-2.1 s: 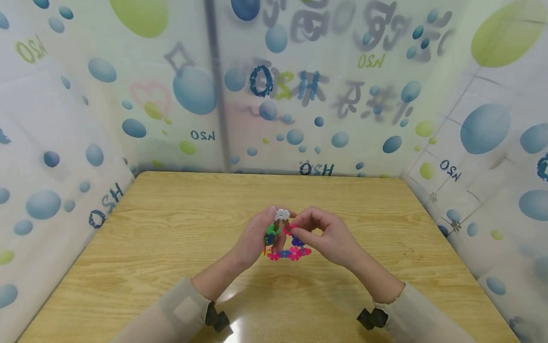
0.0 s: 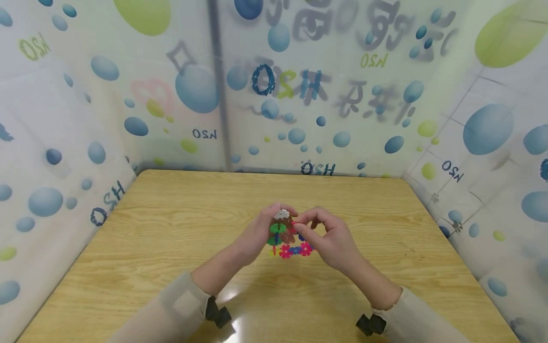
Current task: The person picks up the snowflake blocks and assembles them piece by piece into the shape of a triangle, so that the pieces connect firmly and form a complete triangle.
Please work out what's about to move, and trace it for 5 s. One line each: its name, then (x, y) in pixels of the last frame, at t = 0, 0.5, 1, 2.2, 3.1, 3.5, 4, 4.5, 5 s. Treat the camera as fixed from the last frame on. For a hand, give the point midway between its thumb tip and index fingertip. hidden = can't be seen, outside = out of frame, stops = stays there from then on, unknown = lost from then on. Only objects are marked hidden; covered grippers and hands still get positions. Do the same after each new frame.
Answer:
colorful snowflake block triangle: (289, 237) (294, 237) (295, 241) (297, 235) (301, 221) (297, 214) (294, 216) (296, 211) (301, 201)
left hand: (285, 208) (281, 207) (282, 206) (282, 201) (276, 222) (272, 216) (272, 214) (274, 210) (279, 209)
right hand: (292, 227) (295, 222) (292, 226) (294, 219) (310, 202) (310, 213) (306, 216) (309, 212) (313, 208)

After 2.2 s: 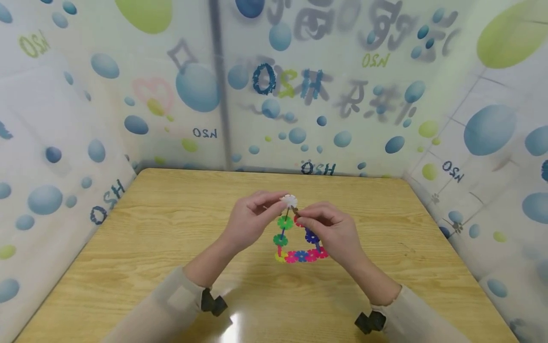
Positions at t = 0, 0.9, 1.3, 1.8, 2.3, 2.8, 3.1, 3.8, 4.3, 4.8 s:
colorful snowflake block triangle: (297, 235) (302, 221) (297, 214) (294, 216) (296, 211) (301, 200) (298, 205) (313, 224) stops
left hand: (282, 201) (277, 222) (272, 216) (272, 213) (274, 210) (280, 209) (281, 213) (291, 222) stops
right hand: (295, 219) (310, 202) (310, 213) (306, 216) (310, 212) (313, 208) (311, 211) stops

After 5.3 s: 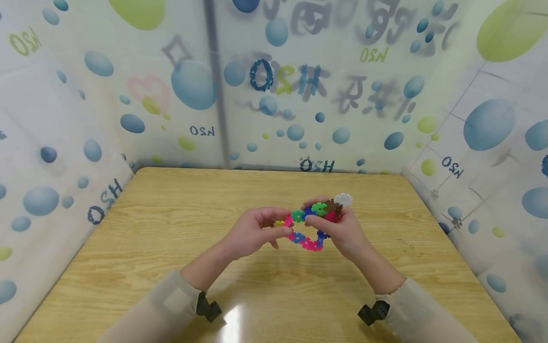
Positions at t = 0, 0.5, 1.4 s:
colorful snowflake block triangle: (312, 224) (309, 226) (300, 206)
left hand: (288, 224) (287, 226) (276, 214)
right hand: (302, 212) (298, 213) (314, 210)

